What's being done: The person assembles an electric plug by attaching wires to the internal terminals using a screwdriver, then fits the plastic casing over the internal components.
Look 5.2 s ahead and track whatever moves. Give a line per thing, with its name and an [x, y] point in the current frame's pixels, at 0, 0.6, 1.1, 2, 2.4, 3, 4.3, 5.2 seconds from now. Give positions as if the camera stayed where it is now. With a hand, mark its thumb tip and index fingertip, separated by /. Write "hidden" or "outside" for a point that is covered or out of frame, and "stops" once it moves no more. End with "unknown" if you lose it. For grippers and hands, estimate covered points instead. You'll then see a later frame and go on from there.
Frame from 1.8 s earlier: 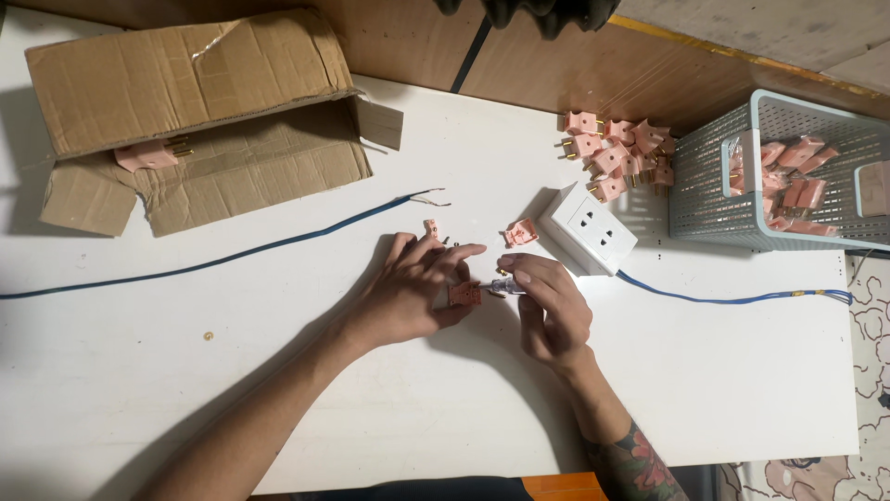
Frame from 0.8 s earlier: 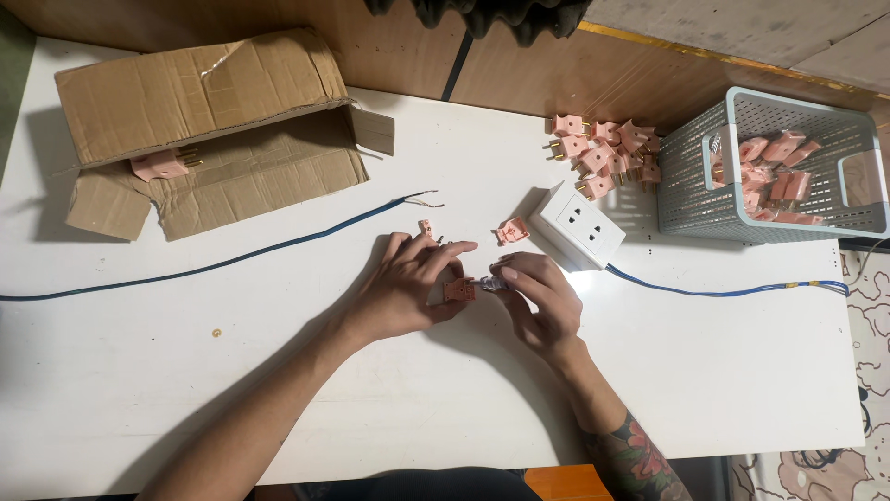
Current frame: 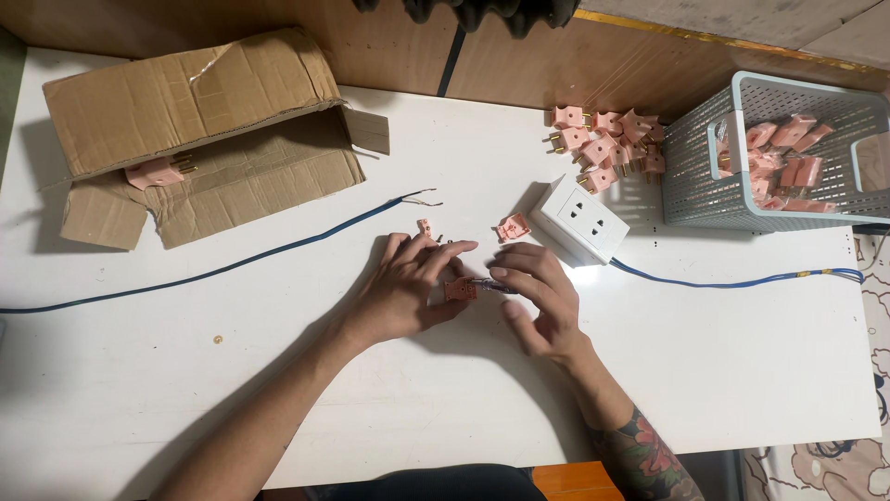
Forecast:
clear-handled screwdriver: [495, 287] [547, 262] [540, 270] [534, 267] [540, 262] stops
pink plug base: [460, 289] [476, 283] [499, 281] [548, 281] stops
brass plug pin: hidden [524, 296] [524, 296] [524, 296] [524, 294] [484, 287] stops
small brass terminal: [494, 265] [494, 265] [494, 265] [481, 258] [474, 255] [479, 283] stops
left hand: [469, 304]/[473, 248] [467, 308]/[473, 257] [467, 304]/[478, 263] [502, 259]/[501, 254] [472, 256]/[482, 251] [479, 282]/[480, 278] [479, 297]/[480, 296] [473, 288]/[475, 287]
right hand: [503, 303]/[490, 271] [552, 272]/[572, 264] [560, 294]/[560, 281] [558, 286]/[554, 281] [528, 305]/[540, 291] [501, 290]/[502, 285] [494, 294]/[497, 291] [488, 293]/[483, 285]

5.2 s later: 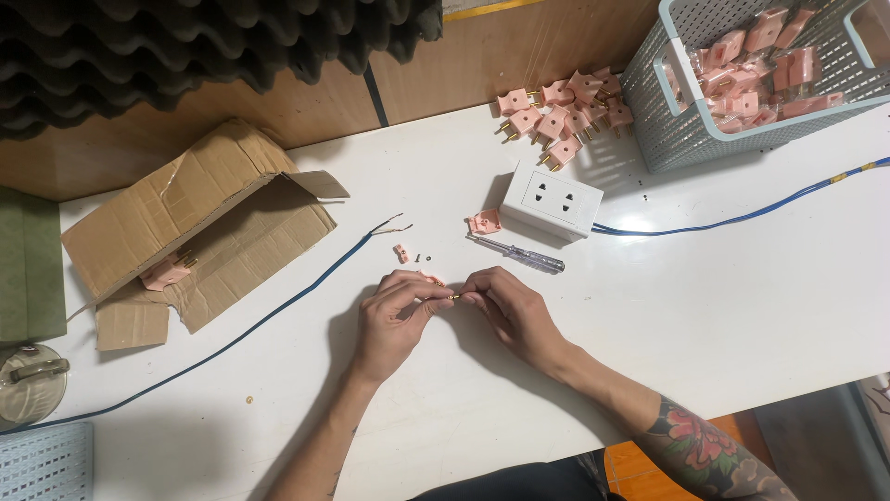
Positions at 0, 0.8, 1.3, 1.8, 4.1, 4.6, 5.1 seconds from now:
clear-handled screwdriver: [517, 253] [517, 253] [517, 253] [517, 253] [493, 283] [478, 288] [476, 293]
left hand: [446, 299]/[448, 297] [426, 303]/[435, 280] [443, 312]/[444, 290] [442, 310]/[441, 298] unknown
right hand: [466, 298]/[460, 292] [469, 300]/[460, 290] [465, 301]/[449, 298] [461, 306]/[457, 300] [502, 288]/[486, 261] [486, 293]/[467, 270] [478, 302]/[473, 282]

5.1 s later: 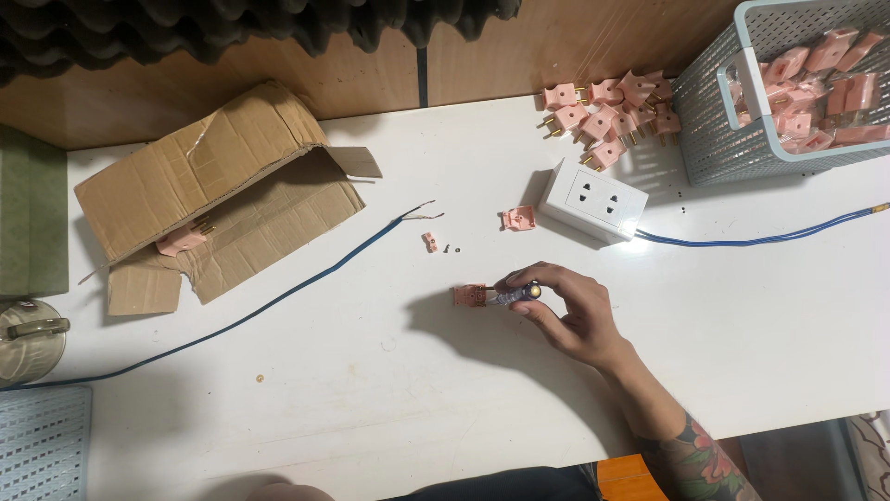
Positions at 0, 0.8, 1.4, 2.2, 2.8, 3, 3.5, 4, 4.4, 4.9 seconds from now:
clear-handled screwdriver: [512, 294] [509, 298] [491, 301] [489, 300] [490, 305] [492, 304] [486, 305] [479, 311] stops
right hand: [517, 304]/[513, 283] [507, 310]/[510, 289] [505, 304]/[492, 284] [512, 302]/[498, 283] [513, 306]/[501, 292] [513, 304]/[503, 288] [500, 311]/[500, 286] [503, 315]/[488, 297] [494, 318]/[485, 295] [489, 319]/[480, 296]

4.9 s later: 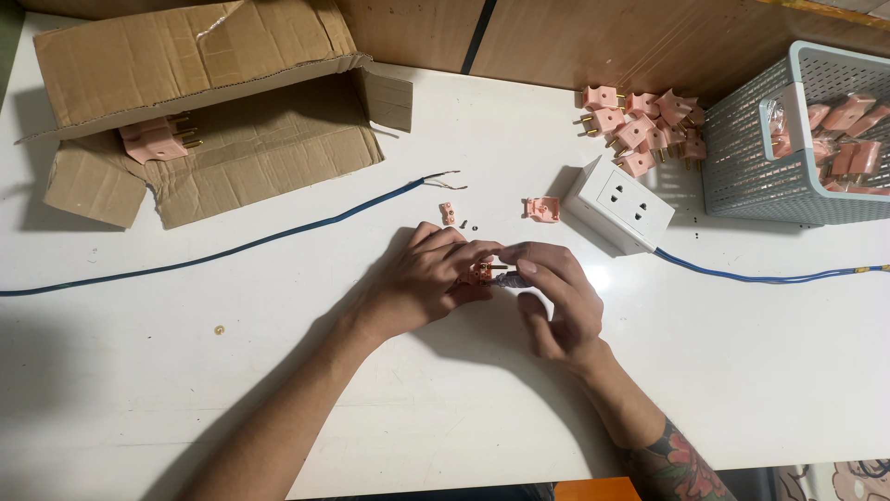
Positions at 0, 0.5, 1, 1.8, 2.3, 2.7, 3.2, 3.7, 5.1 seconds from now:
clear-handled screwdriver: [512, 280] [514, 282] [514, 280] [513, 283] [530, 281] [564, 237] [538, 238] [535, 253] [628, 229]
left hand: [497, 301]/[496, 260] [493, 301]/[494, 259] [494, 298]/[487, 266] [492, 294]/[493, 265] [494, 299]/[506, 246] [489, 299]/[504, 242] [492, 293]/[506, 243] [491, 293]/[503, 251] [498, 285]/[507, 252]
right hand: [517, 296]/[516, 265] [519, 289]/[526, 270] [527, 298]/[524, 268] [528, 293]/[527, 268] [531, 285]/[547, 262] [537, 254]/[523, 241] [507, 270]/[509, 264] [511, 270]/[510, 265] [630, 224]/[669, 188]

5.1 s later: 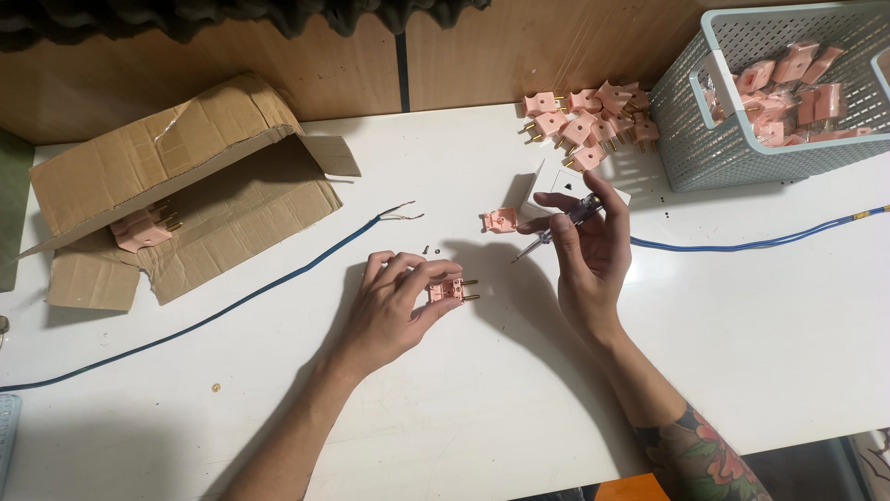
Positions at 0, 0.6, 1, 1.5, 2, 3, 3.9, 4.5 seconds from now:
clear-handled screwdriver: [559, 227] [502, 262] [489, 268] [491, 268] [475, 272] [440, 271] [447, 272] [450, 275]
right hand: [561, 221]/[586, 181] [498, 269]/[521, 236] [490, 273]/[510, 243] [490, 274]/[511, 246] [474, 286]/[483, 247] [460, 278]/[452, 264] [469, 269]/[464, 243] [480, 269]/[477, 239]

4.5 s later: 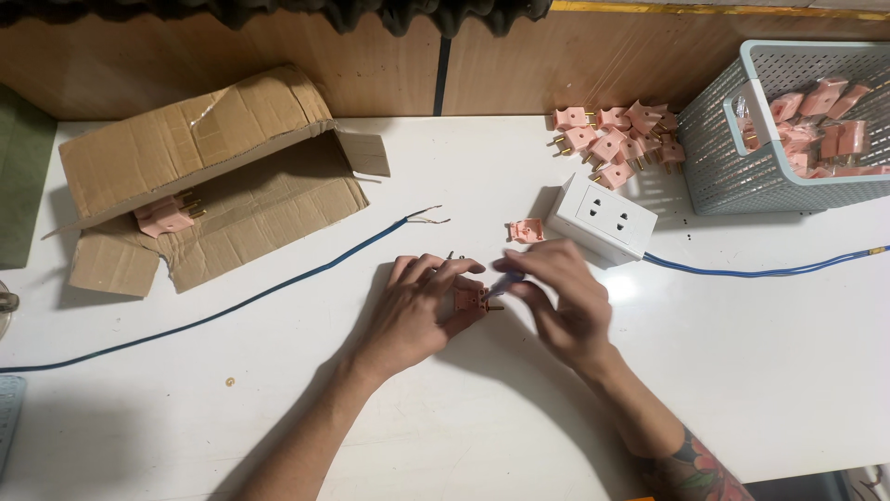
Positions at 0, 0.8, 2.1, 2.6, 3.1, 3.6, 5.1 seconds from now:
clear-handled screwdriver: [506, 284] [498, 242] [491, 239] stops
pink plug base: [470, 299] [471, 301] [471, 301] [471, 295] [442, 263] [440, 261] [448, 258]
pink plug cover: [524, 231] [524, 231] [470, 294] [470, 290] [441, 259] [439, 258] [447, 254]
brass plug pin: hidden [495, 290] hidden hidden [465, 253] [462, 245] [469, 245]
left hand: [483, 313]/[480, 269] [477, 332]/[467, 267] [467, 318]/[468, 262] [465, 308]/[461, 266] [435, 270]/[434, 260] [423, 259]/[432, 263] [432, 261]/[446, 252]
right hand: [515, 279]/[515, 249] [514, 264]/[504, 250] [483, 311]/[471, 287] [480, 308]/[476, 284] [487, 270]/[480, 254] [478, 261]/[481, 258] [481, 252]/[474, 240]

